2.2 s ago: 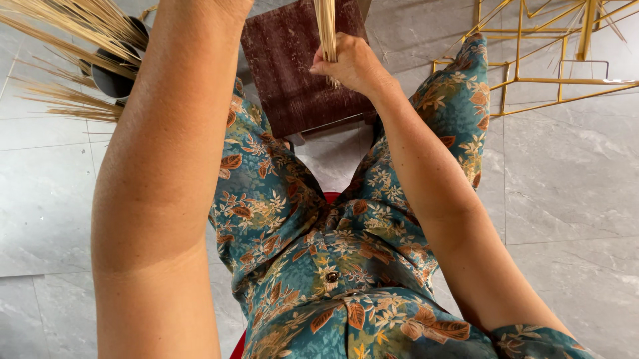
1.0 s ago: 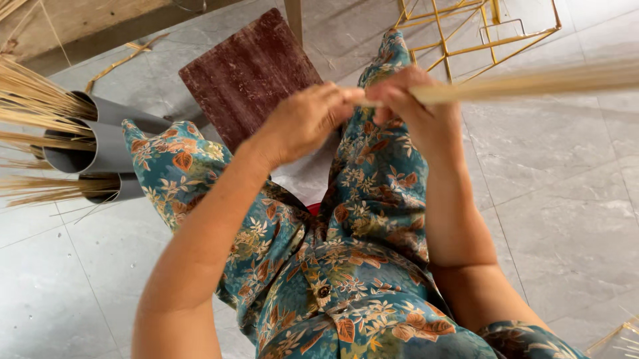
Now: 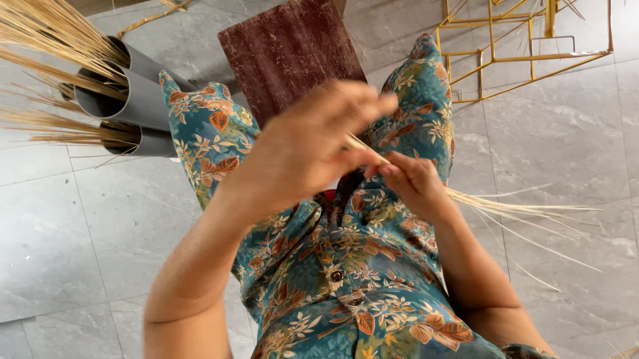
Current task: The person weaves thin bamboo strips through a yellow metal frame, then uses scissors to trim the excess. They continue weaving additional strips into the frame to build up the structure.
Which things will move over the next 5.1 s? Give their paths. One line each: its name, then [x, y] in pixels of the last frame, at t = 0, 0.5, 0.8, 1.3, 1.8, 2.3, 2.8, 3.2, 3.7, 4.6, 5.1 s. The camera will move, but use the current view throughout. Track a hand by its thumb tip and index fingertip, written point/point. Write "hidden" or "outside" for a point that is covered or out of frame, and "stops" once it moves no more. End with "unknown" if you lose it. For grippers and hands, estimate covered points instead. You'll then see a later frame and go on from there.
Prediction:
bundle of thin bamboo strips: [459, 197] [479, 213] [473, 210] [506, 194] [457, 164] [497, 155] outside outside outside outside [556, 209]
yellow metal frame: [519, 45] [519, 45] [519, 45] [519, 45] [537, 41] [530, 66] [635, 123] outside outside [618, 112] [549, 100]
left hand: [363, 158]/[374, 116] [385, 158]/[406, 139] [379, 125]/[388, 134] [393, 117]/[403, 120] [310, 113]/[320, 107] [322, 117]/[332, 113] [406, 134]/[419, 121] [471, 113]/[469, 99] [451, 107]/[457, 78] [430, 128]/[438, 116] [388, 161]/[387, 145]
right hand: [382, 166]/[375, 171] [400, 168]/[383, 176] [384, 165]/[380, 151] [406, 145]/[403, 148] [516, 54]/[498, 63] [605, 44]/[582, 49] outside outside outside outside [539, 141]/[513, 153]

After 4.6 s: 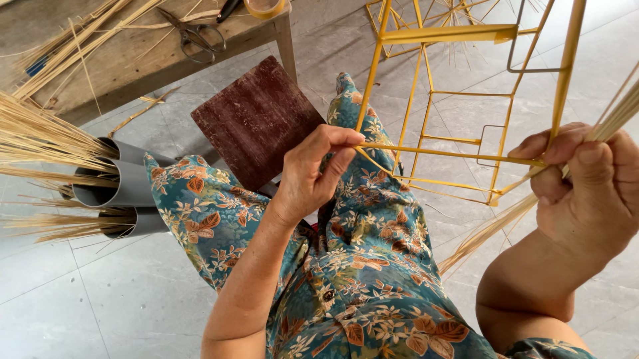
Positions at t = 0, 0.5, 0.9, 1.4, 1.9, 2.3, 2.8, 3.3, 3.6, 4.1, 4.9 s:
bundle of thin bamboo strips: [539, 195] [461, 184] [391, 163] [357, 212] [352, 229] [355, 232] [360, 210] [352, 203] [352, 202] [349, 204] [358, 213]
yellow metal frame: [459, 105] [414, 108] [391, 101] [308, 113] [305, 132] [293, 130] [290, 141] [292, 139] [294, 136] [297, 134] [312, 154]
left hand: [354, 148]/[356, 138] [333, 182]/[327, 169] [310, 209]/[326, 208] [281, 234]/[299, 251] [245, 216]/[235, 219] [255, 173]/[254, 168] [273, 192]/[277, 183] [270, 174]/[282, 191] [264, 170]/[280, 185] [257, 169]/[276, 167] [252, 172]/[272, 174]
right hand: [596, 141]/[552, 156] [429, 137]/[418, 151] [363, 157]/[359, 164] [326, 193]/[311, 195] [298, 192]/[281, 179] [309, 193]/[290, 184] [320, 198]/[304, 186] [317, 195]/[302, 189] [311, 193]/[297, 188] [312, 192]/[299, 173] [371, 212]/[363, 206]

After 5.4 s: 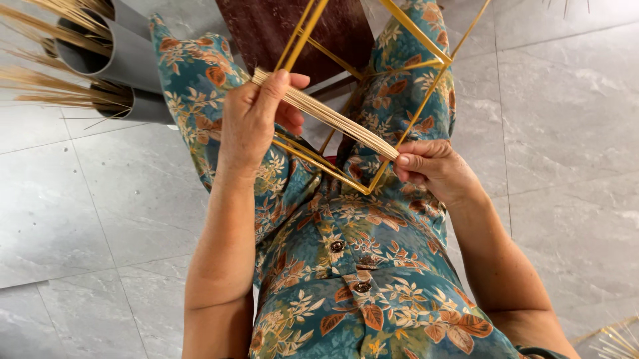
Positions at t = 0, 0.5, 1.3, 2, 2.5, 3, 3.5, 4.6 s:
bundle of thin bamboo strips: [394, 155] [382, 129] [179, 143] [295, 170] [302, 185] [272, 167] [240, 188] [326, 72]
yellow metal frame: [364, 55] [347, 46] [317, 46] [313, 93] [302, 105] [293, 101] [283, 93] [383, 26]
left hand: [281, 69]/[303, 79] [228, 95]/[242, 79] [219, 130]/[240, 103] [90, 138]/[147, 143] [87, 138]/[143, 141] [89, 139]/[144, 139] outside/[103, 110] [282, 82]/[275, 60]
right hand: [402, 157]/[392, 159] [392, 136]/[377, 137] [229, 151]/[228, 156] [381, 191]/[383, 170] [396, 214]/[411, 204] [392, 194]/[394, 187] [384, 204]/[378, 193] [342, 77]/[346, 88]

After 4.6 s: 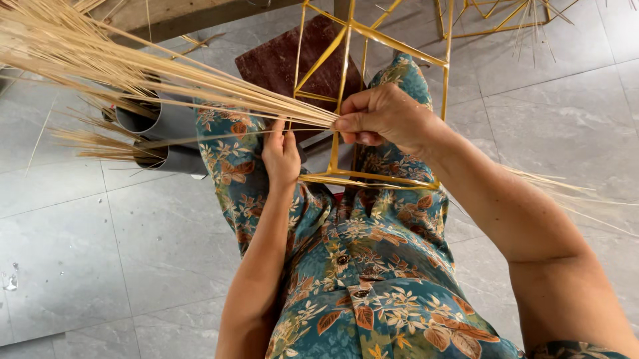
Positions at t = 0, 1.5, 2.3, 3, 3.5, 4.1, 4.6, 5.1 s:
bundle of thin bamboo strips: [324, 120] [325, 171] [347, 170] [332, 159] [353, 143] [367, 166] [372, 174] [341, 135]
yellow metal frame: [369, 85] [342, 111] [338, 115] [341, 110] [353, 81] stops
left hand: [292, 131]/[287, 115] [267, 141]/[285, 132] [259, 141]/[276, 134] [258, 128]/[278, 124] [271, 170]/[255, 153] [373, 174]/[368, 162] [370, 183]/[360, 179] [318, 157]/[318, 169]
right hand: [337, 122]/[341, 130] [352, 181]/[345, 151] [414, 183]/[418, 175] [416, 169]/[422, 172] [423, 156]/[432, 160] [385, 172]/[394, 166] [381, 181]/[391, 176] [421, 178]/[425, 163]

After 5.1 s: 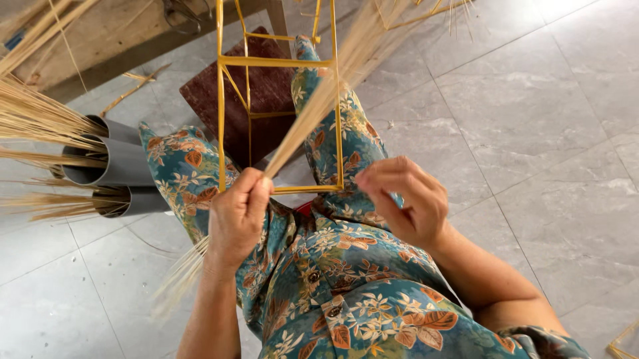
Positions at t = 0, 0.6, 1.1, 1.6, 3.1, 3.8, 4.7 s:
bundle of thin bamboo strips: [285, 155] [187, 144] [171, 162] [175, 163] [190, 152] [192, 156] [202, 155]
yellow metal frame: [280, 90] [271, 72] [397, 49] [515, 117] [445, 80] stops
left hand: [266, 180]/[270, 191] [186, 193]/[202, 204] [176, 197]/[191, 208] [181, 195]/[198, 204] [194, 191]/[212, 197] [196, 190]/[215, 197] [200, 189]/[219, 194]
right hand: [363, 184]/[362, 169] [329, 150]/[328, 148] [528, 97]/[528, 91] [589, 71]/[580, 70] [200, 73]/[184, 61] [192, 101]/[193, 104] [218, 65]/[210, 67]

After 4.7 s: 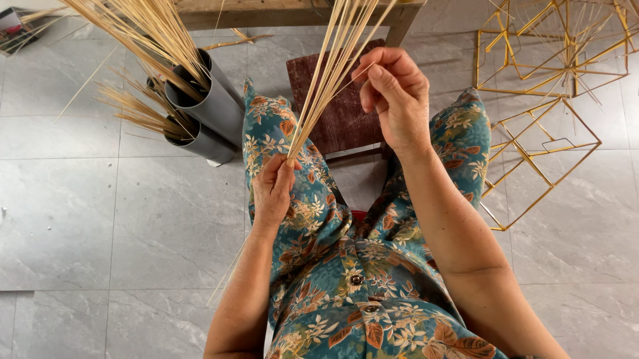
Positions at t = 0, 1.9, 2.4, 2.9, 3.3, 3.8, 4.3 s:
bundle of thin bamboo strips: [305, 130] [320, 132] [291, 130] [298, 130] [295, 131] [269, 137] [240, 131]
single thin bamboo strip: [344, 87] hidden hidden hidden [518, 175] hidden hidden
left hand: [289, 158]/[299, 170] [293, 165]/[302, 176] [280, 159]/[289, 171] [285, 160]/[294, 172] [283, 161]/[291, 173] [266, 167]/[277, 177] [247, 177]/[263, 185]

